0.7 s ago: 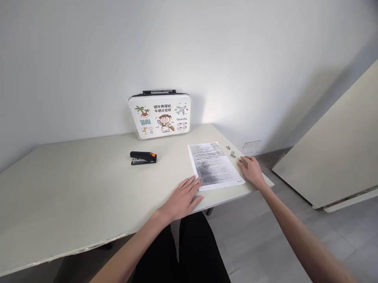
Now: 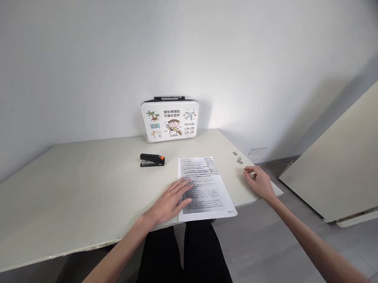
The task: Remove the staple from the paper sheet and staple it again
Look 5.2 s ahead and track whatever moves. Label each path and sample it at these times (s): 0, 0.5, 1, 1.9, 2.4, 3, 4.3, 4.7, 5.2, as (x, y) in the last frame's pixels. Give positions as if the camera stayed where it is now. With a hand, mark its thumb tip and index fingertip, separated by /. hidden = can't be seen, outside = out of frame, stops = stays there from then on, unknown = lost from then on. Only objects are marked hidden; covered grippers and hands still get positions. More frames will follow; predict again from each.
black stapler with orange button: (152, 160) (152, 160) (152, 160) (177, 162) (195, 176) stops
printed paper sheets: (203, 186) (180, 204) (144, 213) (141, 213) (139, 198) (141, 194) stops
small staple strip: (156, 158) (156, 158) (156, 158) (156, 158) (156, 158) (156, 158) (156, 158) (157, 157) (160, 166)
left hand: (191, 201)/(196, 187) (164, 223)/(171, 202) (140, 204)/(141, 186) (136, 202)/(138, 187) (137, 189)/(137, 177) (177, 193)/(181, 185) (157, 160)/(154, 155) (160, 158)/(155, 158) (160, 164)/(164, 164)
right hand: (245, 171)/(245, 171) (214, 189)/(209, 174) (172, 204)/(165, 189) (185, 165)/(187, 162) (207, 180)/(206, 177) (209, 173)/(204, 177) (204, 182)/(203, 176) stops

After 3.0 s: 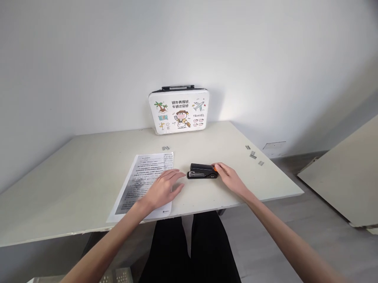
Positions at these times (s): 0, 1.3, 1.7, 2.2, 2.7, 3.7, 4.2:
small staple strip: (164, 148) (164, 148) (163, 149) (166, 157) (180, 170) hidden hidden
left hand: (182, 184)/(187, 177) (164, 151)/(161, 146) (167, 149)/(162, 149) (166, 155)/(170, 156) (181, 171)/(182, 169) (182, 183)/(182, 181) (196, 186)/(194, 177)
right hand: (216, 165)/(211, 170) (210, 174)/(210, 168) (210, 174)/(210, 168) (210, 175)/(210, 169) (210, 175)/(211, 169) (211, 175)/(209, 169) (210, 179)/(207, 173)

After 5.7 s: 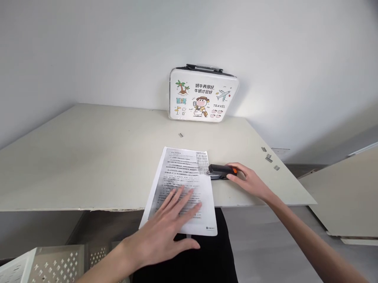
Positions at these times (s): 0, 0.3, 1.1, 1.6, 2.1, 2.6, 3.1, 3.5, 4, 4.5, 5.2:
black stapler with orange button: (222, 171) (219, 172) (215, 171) (214, 171) (217, 171) (216, 172) (216, 172) (215, 173) (214, 171) (225, 172) (254, 172)
printed paper sheets: (182, 188) (180, 188) (187, 191) (185, 190) (185, 190) (185, 190) (185, 190) (185, 190) (185, 190) (185, 190) (235, 158)
left hand: (194, 241)/(201, 202) (203, 183)/(204, 162) (216, 183)/(212, 161) (217, 182)/(213, 161) (217, 183)/(211, 162) (217, 182)/(213, 160) (217, 182)/(212, 161) (217, 182)/(212, 161) (215, 181)/(210, 160) (190, 176)/(191, 158) (206, 188)/(209, 163)
right hand: (229, 174)/(225, 168) (219, 157)/(213, 159) (209, 156)/(205, 162) (207, 158)/(205, 163) (210, 155)/(206, 160) (208, 156)/(206, 162) (208, 158)/(204, 161) (208, 160)/(203, 159) (208, 158)/(203, 155) (227, 175)/(227, 169) (257, 177)/(257, 172)

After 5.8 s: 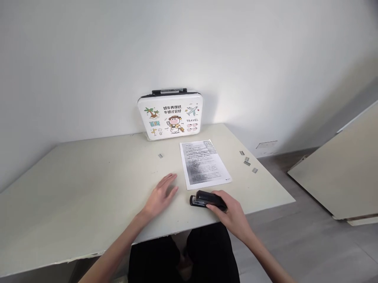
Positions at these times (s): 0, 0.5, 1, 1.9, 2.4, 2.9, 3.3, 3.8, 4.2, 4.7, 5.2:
black stapler with orange button: (208, 200) (181, 188) (196, 170) (174, 191) (176, 192) (177, 195) (174, 212) (187, 204) (183, 200) (166, 171) (156, 160)
left hand: (176, 187)/(178, 176) (157, 195)/(161, 189) (157, 195)/(161, 191) (156, 194)/(158, 188) (152, 192)/(155, 187) (141, 190)/(146, 187) (155, 196)/(162, 191) (149, 197)/(156, 192) (171, 208)/(173, 196) (137, 201)/(137, 198) (134, 204)/(132, 201)
right hand: (210, 204)/(209, 198) (182, 192)/(183, 186) (196, 173)/(198, 168) (175, 196)/(175, 189) (190, 185)/(183, 183) (183, 198)/(181, 193) (183, 214)/(175, 219) (207, 206)/(191, 205) (203, 203)/(188, 201) (169, 175)/(170, 170) (159, 162)/(160, 156)

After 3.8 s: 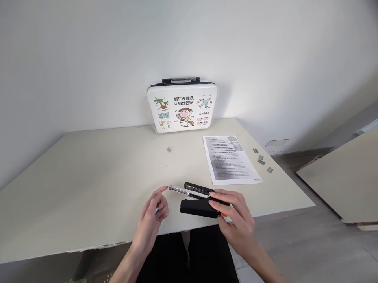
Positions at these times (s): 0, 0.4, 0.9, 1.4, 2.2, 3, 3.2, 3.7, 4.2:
black stapler with orange button: (202, 202) (197, 197) (176, 165) (164, 153) stops
printed paper sheets: (229, 159) (229, 159) (229, 159) (229, 159) (229, 159) (229, 159) (229, 159) (229, 159) (245, 174)
small staple strip: hidden hidden hidden hidden (177, 225) (277, 176) (277, 173) (275, 174) (275, 174)
left hand: (160, 192)/(166, 186) (184, 205)/(184, 191) (147, 194)/(147, 191) (143, 198)/(142, 194) (180, 207)/(188, 206) (159, 209)/(162, 207) (161, 212)/(163, 207) stops
right hand: (224, 205)/(209, 204) (219, 202)/(205, 199) (179, 169)/(180, 163) (168, 155)/(169, 149) (180, 225)/(179, 224) (278, 175)/(273, 175) (278, 174)/(274, 173) (272, 180)/(271, 180) (255, 185)/(250, 175)

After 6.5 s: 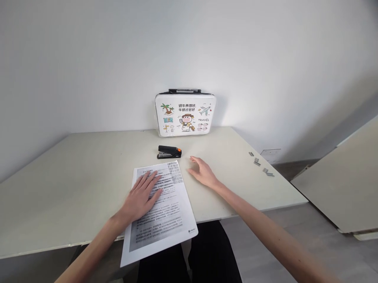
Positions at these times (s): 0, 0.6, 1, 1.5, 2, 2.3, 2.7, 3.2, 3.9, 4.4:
black stapler with orange button: (169, 152) (172, 154) (206, 163) (221, 170) (219, 172) stops
printed paper sheets: (159, 207) (159, 202) (159, 202) (159, 189) (152, 190) (152, 190) (156, 188) (159, 187) stops
small staple strip: hidden hidden (172, 150) (172, 150) (170, 149) (160, 151) stops
left hand: (161, 191)/(162, 176) (159, 192)/(161, 176) (159, 185)/(161, 171) (168, 166)/(169, 159) (169, 151)/(169, 151) (159, 151)/(158, 152) (164, 180)/(160, 167) (189, 180)/(191, 176) (197, 178)/(194, 177) (156, 150)/(155, 149)
right hand: (189, 169)/(189, 157) (180, 159)/(181, 155) (215, 169)/(215, 164) (228, 175)/(225, 169) (226, 177)/(223, 170) (227, 178)/(223, 170) (227, 178)/(224, 172) (232, 168)/(223, 174) (222, 180)/(221, 174) (223, 180)/(221, 173)

